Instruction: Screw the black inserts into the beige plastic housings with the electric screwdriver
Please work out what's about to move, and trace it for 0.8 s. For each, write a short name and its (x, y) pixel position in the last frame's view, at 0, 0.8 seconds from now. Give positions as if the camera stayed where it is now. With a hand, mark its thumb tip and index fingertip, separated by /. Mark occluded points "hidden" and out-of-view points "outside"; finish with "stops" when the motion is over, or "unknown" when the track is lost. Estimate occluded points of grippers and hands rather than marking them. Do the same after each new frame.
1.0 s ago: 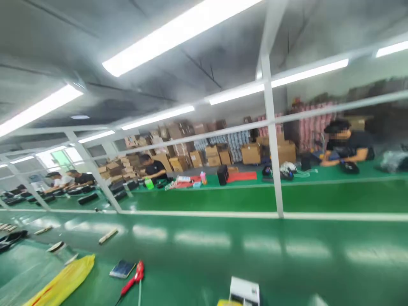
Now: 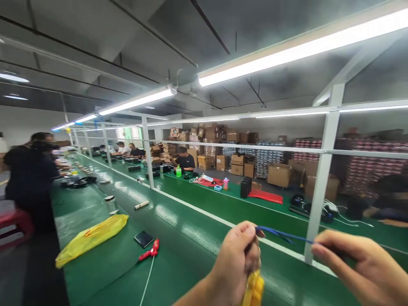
yellow spring balancer with blue cord: (254, 289) (268, 304)
left hand: (257, 227)/(260, 240) (284, 236)/(279, 243)
right hand: (311, 260)/(314, 262) (284, 266)/(293, 265)

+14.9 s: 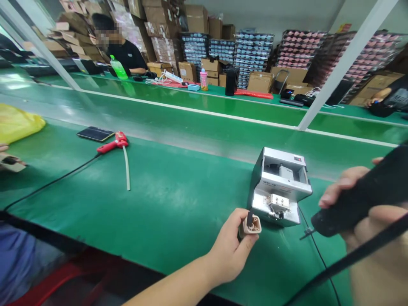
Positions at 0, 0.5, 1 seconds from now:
beige plastic housing with black insert: (250, 226) (253, 224) (258, 224)
black electric screwdriver: (367, 197) (360, 196) (352, 195)
left hand: (253, 231)/(255, 221) (257, 233)/(258, 222) (265, 234)/(265, 227)

